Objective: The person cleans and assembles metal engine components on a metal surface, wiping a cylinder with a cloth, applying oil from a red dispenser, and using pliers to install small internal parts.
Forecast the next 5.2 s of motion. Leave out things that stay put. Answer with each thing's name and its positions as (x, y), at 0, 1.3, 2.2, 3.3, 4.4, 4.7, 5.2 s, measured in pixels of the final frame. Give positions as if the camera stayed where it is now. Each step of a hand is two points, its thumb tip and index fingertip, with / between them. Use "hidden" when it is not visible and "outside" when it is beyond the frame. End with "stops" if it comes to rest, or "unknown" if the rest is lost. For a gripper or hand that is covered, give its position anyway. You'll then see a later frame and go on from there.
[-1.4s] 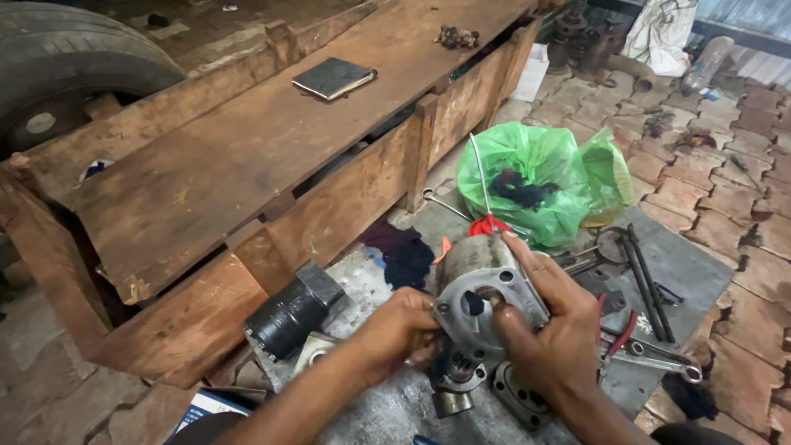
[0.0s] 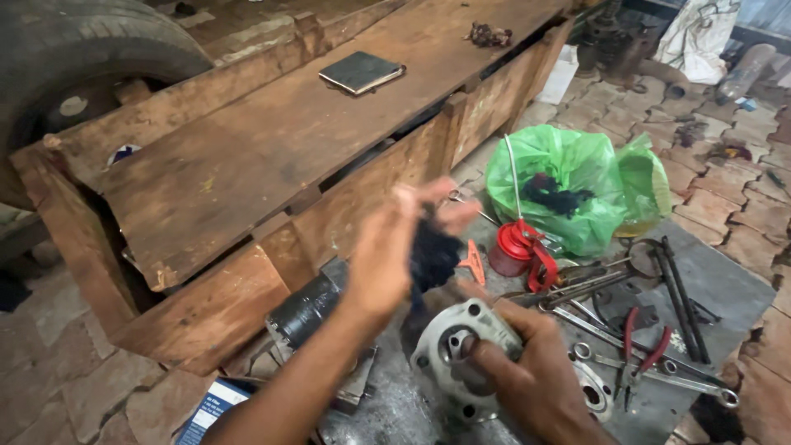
silver metal pump housing: (462, 346) (521, 321) (558, 266) (500, 293) (425, 253) (412, 250) (428, 261)
red oil can with long spout: (514, 250) (514, 250) (514, 250) (514, 250) (531, 251) (597, 239) (630, 294)
small dark wiping rag: (433, 257) (508, 270) (513, 299) (398, 428) stops
left hand: (403, 195)/(452, 190) (497, 291)/(506, 243) (494, 307)/(530, 254) (424, 253)/(499, 245) (362, 239)/(426, 220) (349, 232)/(413, 222) (374, 235)/(446, 250)
right hand: (474, 346)/(456, 316) (532, 311)/(513, 305) (601, 266)/(575, 254) (524, 276)/(528, 273) (572, 221)/(561, 229) (694, 201)/(672, 213) (694, 245)/(670, 247)

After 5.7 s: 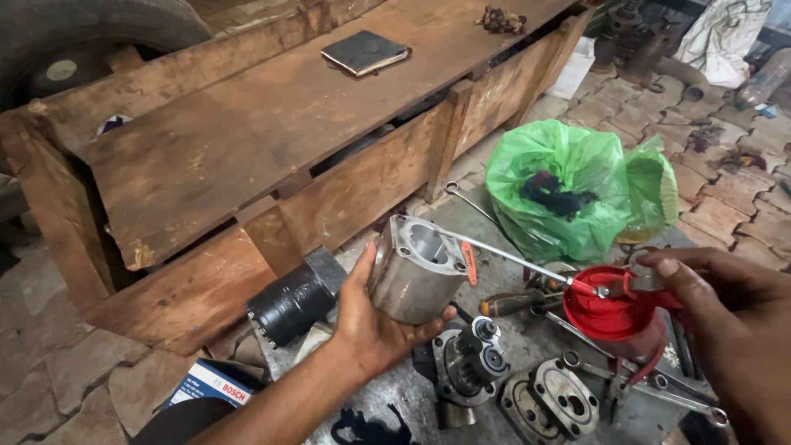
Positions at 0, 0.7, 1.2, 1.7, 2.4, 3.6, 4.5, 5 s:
silver metal pump housing: (418, 269) (415, 272) (418, 273) (420, 272) (370, 218) (343, 216) (342, 203) (343, 191)
red oil can with long spout: (614, 313) (607, 310) (604, 310) (608, 310) (593, 326) (537, 337) (531, 334) (532, 327)
left hand: (367, 241)/(431, 256) (365, 248)/(440, 269) (366, 250)/(443, 275) (368, 247)/(441, 272) (329, 184)/(378, 157) (299, 171)/(369, 158) (296, 170)/(352, 141) (299, 159)/(339, 135)
right hand: (664, 265)/(649, 262) (653, 266)/(639, 251) (648, 264)/(634, 246) (652, 264)/(635, 243) (655, 277)/(638, 252) (572, 291)/(562, 258) (565, 286)/(557, 255) (555, 285)/(561, 252)

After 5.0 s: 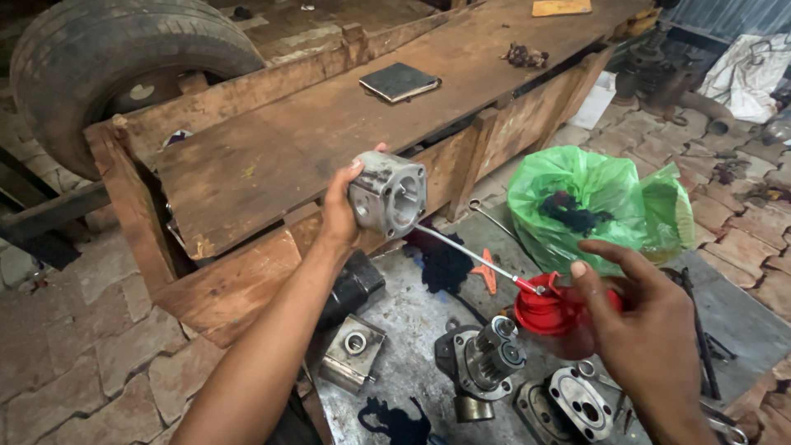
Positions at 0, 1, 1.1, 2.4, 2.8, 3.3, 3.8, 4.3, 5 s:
silver metal pump housing: (388, 194) (397, 204) (396, 204) (325, 189) (404, 208) (433, 229) (432, 228) (431, 238) (446, 260)
red oil can with long spout: (555, 315) (552, 307) (553, 306) (558, 305) (580, 291) (607, 311) (618, 316) (638, 314) (632, 307)
left hand: (355, 165)/(386, 147) (377, 165)/(391, 186) (378, 164)/(392, 186) (298, 156)/(349, 125) (365, 199)/(426, 191) (391, 215)/(453, 212) (417, 193)/(445, 216) (419, 207)/(444, 240) (437, 226)/(461, 258)
right hand: (576, 273)/(582, 247) (567, 267)/(574, 236) (569, 265)/(574, 234) (642, 278)/(633, 243) (664, 268)/(664, 234) (658, 274)/(660, 244) (665, 272)/(671, 244) (675, 280)/(686, 243) (652, 277)/(653, 246)

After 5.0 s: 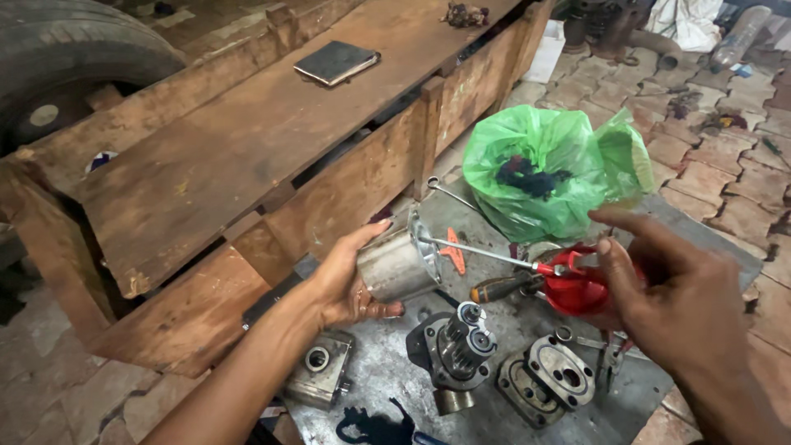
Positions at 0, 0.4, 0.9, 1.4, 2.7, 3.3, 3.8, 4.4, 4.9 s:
red oil can with long spout: (586, 286) (580, 291) (536, 294) (542, 308) (544, 314) stops
left hand: (382, 223)/(414, 252) (377, 223)/(408, 250) (380, 220)/(400, 253) (382, 226)/(413, 268) (358, 210)/(386, 218) (342, 210)/(363, 232) (348, 206)/(369, 228) (347, 207)/(368, 229) (343, 206)/(364, 220)
right hand: (604, 249)/(602, 215) (607, 244)/(602, 220) (595, 267)/(573, 259) (588, 285)/(578, 288) (432, 254)/(428, 267) (393, 370)/(403, 355) (390, 356)/(405, 351) (405, 369)/(407, 361) (415, 352)/(424, 345)

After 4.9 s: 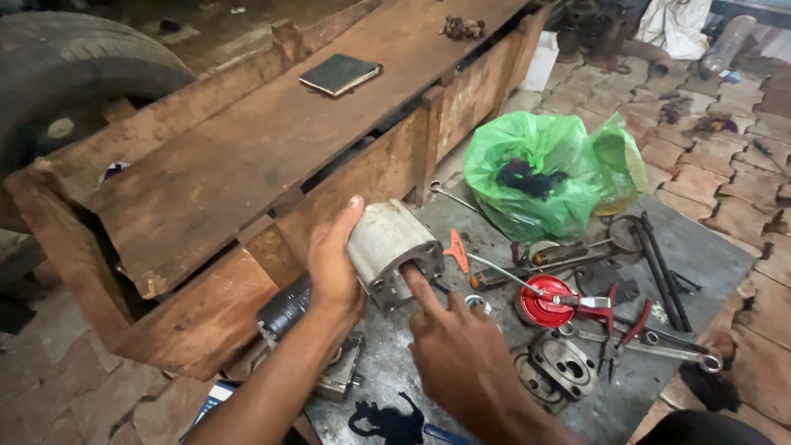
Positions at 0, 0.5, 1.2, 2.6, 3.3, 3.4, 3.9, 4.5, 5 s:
silver metal pump housing: (393, 252) (410, 261) (414, 259) (520, 246) (528, 241) (532, 241) (493, 260) (486, 274) (488, 279)
left hand: (355, 204)/(375, 217) (369, 215)/(393, 232) (359, 213)/(391, 213) (470, 302)/(443, 217) (520, 361)/(504, 266) (523, 363)/(502, 266) (485, 325)/(444, 219) (488, 308)/(427, 242) (509, 328)/(433, 248)
right hand: (425, 343)/(433, 336) (442, 326)/(417, 324) (458, 317)/(492, 239) (576, 228)/(507, 225) (577, 231)/(523, 230) (577, 244)/(542, 236) (473, 292)/(513, 244) (492, 313)/(521, 250) (509, 320)/(526, 257)

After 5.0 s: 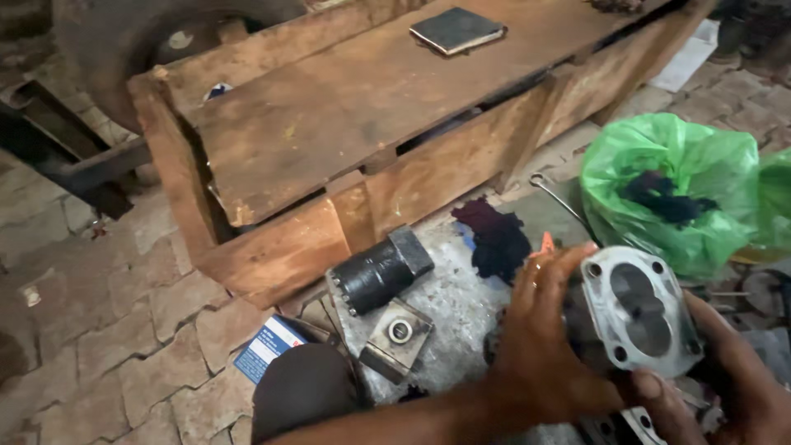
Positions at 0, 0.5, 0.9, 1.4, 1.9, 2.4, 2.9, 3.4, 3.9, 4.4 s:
silver metal pump housing: (628, 314) (508, 180) (464, 178) (476, 193) (471, 195) (471, 196) (482, 196) (517, 217) (516, 213) (463, 172)
left hand: (646, 383)/(577, 263) (553, 241)/(471, 128) (489, 213)/(450, 139) (502, 222)/(476, 156) (496, 213)/(470, 153) (498, 219)/(466, 157) (510, 230)/(469, 153) (541, 288)/(490, 155) (543, 289)/(484, 150) (500, 252)/(430, 114)
right hand: (636, 368)/(678, 299) outside outside (768, 413)/outside (744, 414)/outside (727, 412)/(773, 431) (717, 413)/(758, 434) (711, 418)/(747, 442) (688, 438)/outside (387, 394)/(430, 304)

